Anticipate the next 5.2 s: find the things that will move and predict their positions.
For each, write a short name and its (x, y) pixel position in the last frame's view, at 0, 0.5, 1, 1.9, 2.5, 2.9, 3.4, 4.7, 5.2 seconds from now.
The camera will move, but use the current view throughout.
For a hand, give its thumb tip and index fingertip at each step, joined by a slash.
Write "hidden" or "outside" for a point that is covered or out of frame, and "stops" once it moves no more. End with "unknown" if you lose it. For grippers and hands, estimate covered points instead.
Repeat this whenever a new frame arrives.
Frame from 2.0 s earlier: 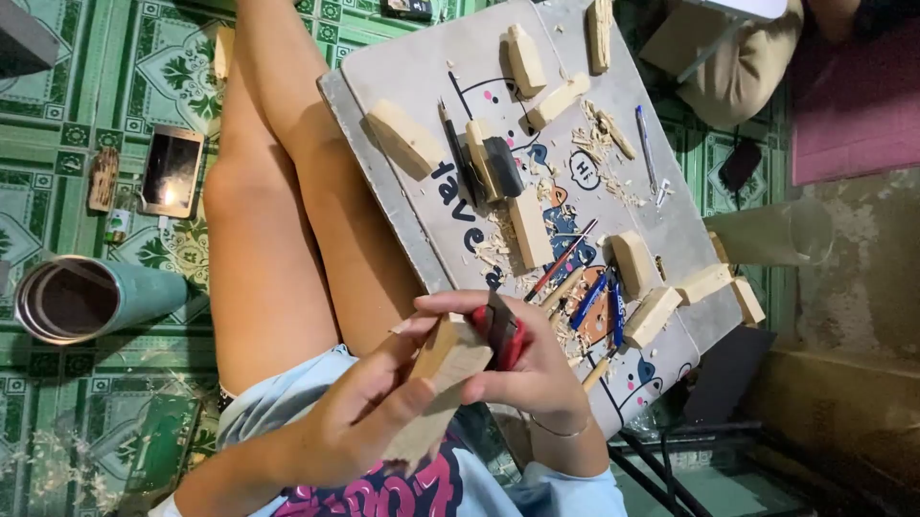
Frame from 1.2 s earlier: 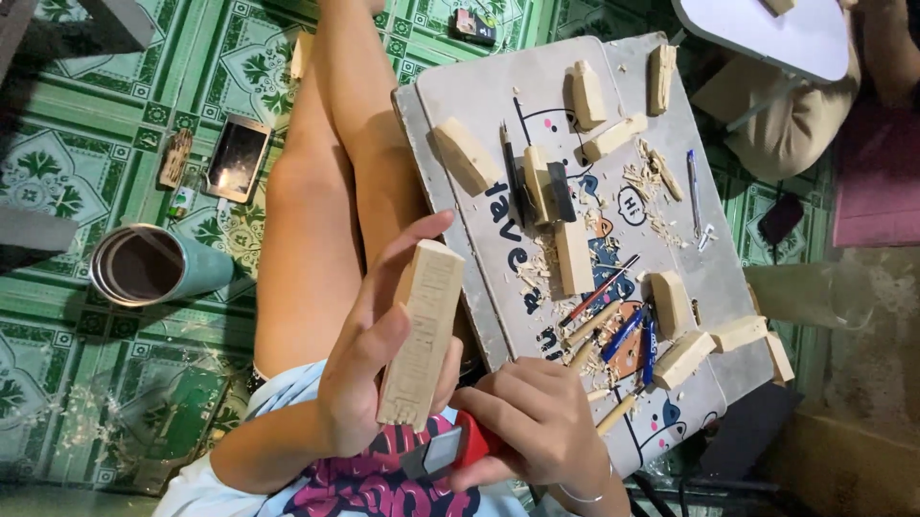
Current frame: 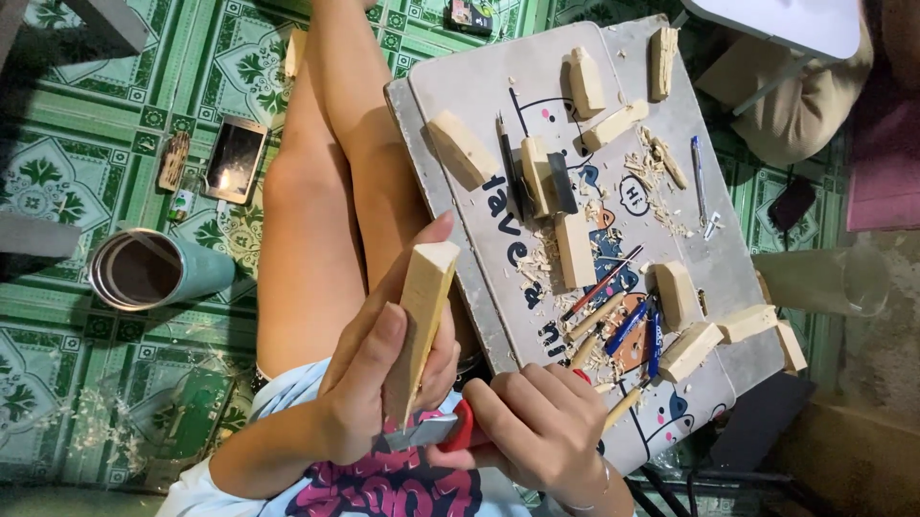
pale tapered wooden block: (421, 330) (420, 333) (435, 357) (442, 353) (421, 334) (439, 296) (454, 305) (558, 281) (544, 261)
red utility knife: (460, 427) (453, 415) (537, 384) (469, 449) (479, 419) (484, 380) (497, 386) (591, 300) (553, 317)
left hand: (396, 312)/(442, 220) (397, 318)/(447, 230) (423, 325)/(488, 267) (421, 343)/(459, 253) (394, 338)/(422, 239) (423, 297)/(453, 199) (432, 308)/(454, 210) (556, 270)/(575, 242) (536, 252)/(554, 228)
right hand: (428, 453)/(473, 391) (415, 445)/(462, 383) (501, 411)/(521, 360) (440, 486)/(477, 412) (441, 456)/(484, 393) (456, 416)/(488, 353) (466, 422)/(499, 353) (575, 295)/(585, 292) (534, 319)/(549, 311)

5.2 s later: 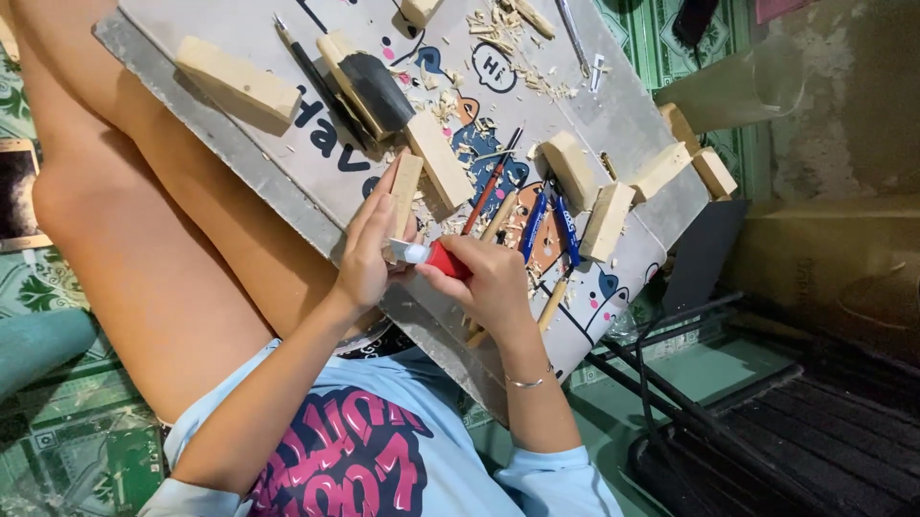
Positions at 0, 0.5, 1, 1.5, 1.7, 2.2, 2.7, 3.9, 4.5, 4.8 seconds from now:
pale tapered wooden block: (402, 201) (402, 205) (409, 213) (401, 207) (415, 230) (406, 207) (404, 203) (406, 216) (408, 220) (426, 253)
red utility knife: (441, 258) (443, 251) (451, 262) (442, 257) (479, 226) (445, 264) (437, 257) (448, 241) (455, 232) (531, 209)
left hand: (384, 196)/(404, 155) (383, 199)/(406, 156) (391, 210)/(415, 167) (392, 211)/(423, 169) (402, 213)/(431, 164) (388, 203)/(413, 163) (384, 200)/(409, 164) (387, 209)/(413, 168) (393, 211)/(425, 173) (411, 240)/(440, 198)
right hand: (419, 270)/(437, 251) (416, 259)/(437, 243) (426, 271)/(442, 256) (417, 266)/(437, 250) (457, 230)/(470, 223) (422, 271)/(437, 262) (413, 265)/(433, 251) (423, 248)/(444, 233) (435, 235)/(454, 225) (526, 204)/(515, 215)

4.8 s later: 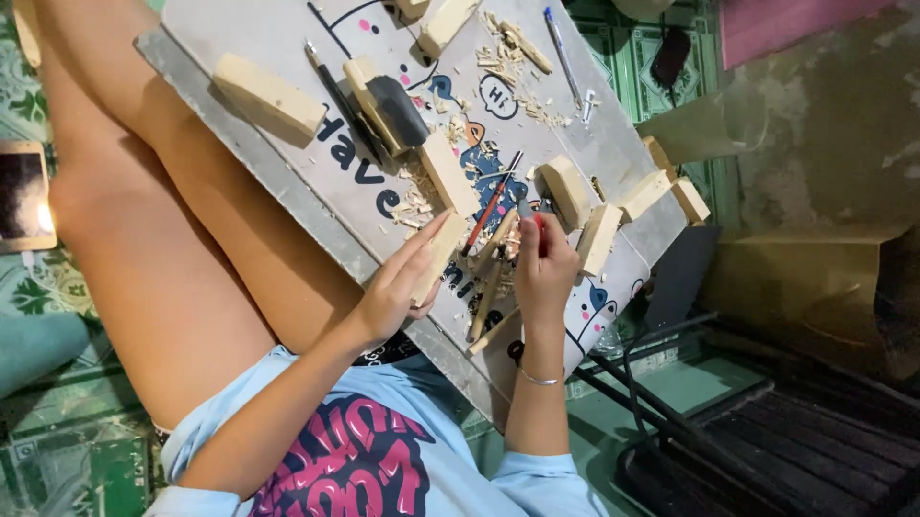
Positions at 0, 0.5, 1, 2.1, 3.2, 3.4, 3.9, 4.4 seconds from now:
pale tapered wooden block: (437, 258) (440, 227) (424, 229) (414, 216) (425, 233) (427, 234) (437, 259) (421, 229)
red utility knife: (532, 223) (505, 233) (485, 246) (447, 260) (463, 246) (462, 245) (517, 221) (482, 239)
left hand: (425, 246)/(452, 209) (428, 219)/(439, 163) (416, 231)/(414, 171) (398, 211)/(418, 167) (416, 222)/(441, 177) (416, 223)/(442, 177) (413, 231)/(442, 190) (412, 230)/(414, 168)
right hand: (529, 218)/(516, 228) (497, 233)/(495, 227) (468, 253)/(478, 242) (421, 264)/(442, 262) (438, 250)/(461, 254) (438, 246)/(461, 254) (500, 215)/(513, 216) (471, 241)/(475, 231)

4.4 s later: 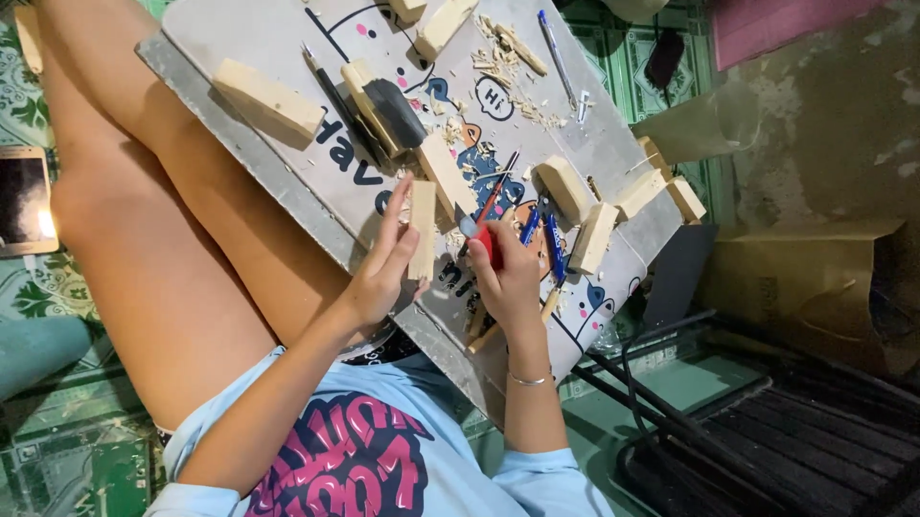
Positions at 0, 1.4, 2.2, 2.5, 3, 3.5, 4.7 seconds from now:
pale tapered wooden block: (421, 230) (398, 217) (395, 218) (388, 214) stops
red utility knife: (482, 240) (437, 277) (420, 280) (426, 276) stops
left hand: (412, 231)/(413, 171) (381, 207)/(393, 166) (374, 204)/(390, 161) (374, 204)/(385, 162) (375, 202)/(389, 171) (371, 199)/(382, 166) (375, 201)/(389, 170)
right hand: (471, 242)/(474, 232) (414, 287)/(441, 270) (395, 292)/(425, 278) (397, 289)/(423, 274) stops

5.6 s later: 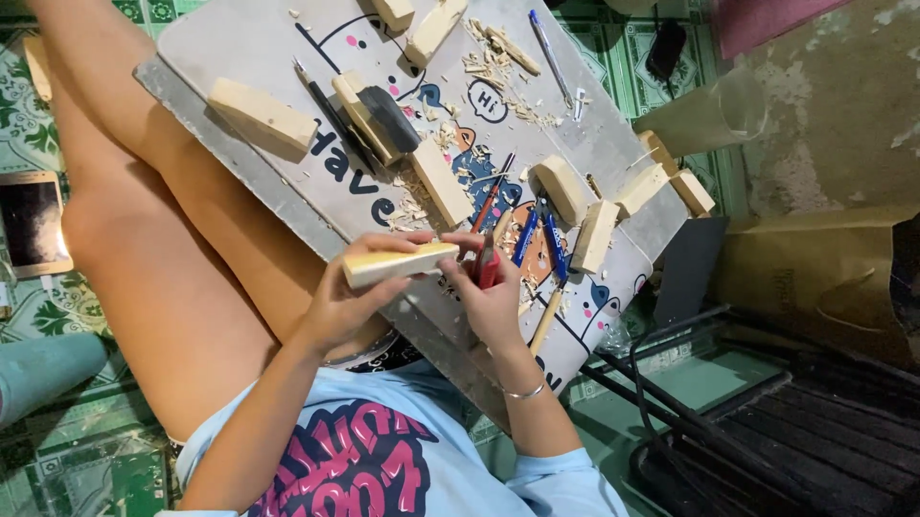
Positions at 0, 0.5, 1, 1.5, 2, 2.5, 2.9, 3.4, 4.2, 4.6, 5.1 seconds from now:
pale tapered wooden block: (398, 261) (412, 276) (382, 253) (382, 258) (379, 269) (378, 275) (377, 276) (396, 301) (373, 296) (392, 307) (377, 303)
red utility knife: (487, 264) (474, 259) (431, 270) (426, 271) (424, 271) (427, 265) (426, 264) (553, 220) (467, 257) (485, 253) (484, 261)
left hand: (413, 284)/(417, 253) (410, 241)/(429, 253) (373, 226)/(386, 208) (371, 226)/(399, 196) (373, 238)/(400, 205) (368, 247)/(397, 215) (365, 246)/(394, 214) (373, 296)/(401, 283) (365, 258)/(421, 260) (396, 286)/(427, 277) (358, 264)/(410, 273)
right hand: (432, 261)/(442, 234) (433, 256)/(446, 231) (419, 285)/(426, 254) (410, 286)/(425, 257) (407, 285)/(425, 256) (410, 278)/(427, 249) (409, 279)/(425, 250) (548, 215)/(537, 222) (437, 275)/(461, 240) (457, 253)/(468, 234) (460, 269)/(475, 242)

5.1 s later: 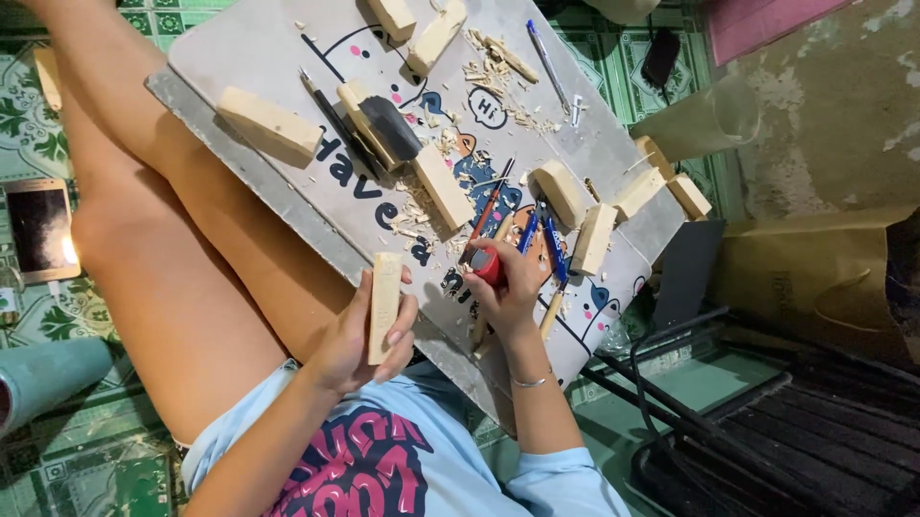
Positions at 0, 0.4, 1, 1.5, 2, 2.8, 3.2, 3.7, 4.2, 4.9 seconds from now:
pale tapered wooden block: (384, 307) (387, 288) (417, 257) (411, 244) (419, 241) (419, 244) (414, 246) (416, 240) (420, 241) (424, 238)
red utility knife: (487, 266) (469, 295) (475, 290) (468, 273) (481, 272) (480, 270) (476, 271) (480, 266) stops
left hand: (366, 269)/(416, 278) (395, 285)/(384, 256) (438, 276)/(425, 232) (424, 262)/(431, 231) (423, 262)/(434, 233) (431, 271)/(431, 237) (422, 266)/(428, 243) (421, 260)/(421, 232) (418, 259)/(419, 231) (400, 254)/(409, 213)
right hand: (464, 274)/(479, 248) (429, 302)/(444, 273) (476, 305)/(464, 261) (449, 262)/(450, 241) (464, 265)/(458, 250) (461, 261)/(461, 250) (457, 264)/(456, 255) (469, 272)/(462, 243) (464, 265)/(463, 239) (461, 257)/(465, 236)

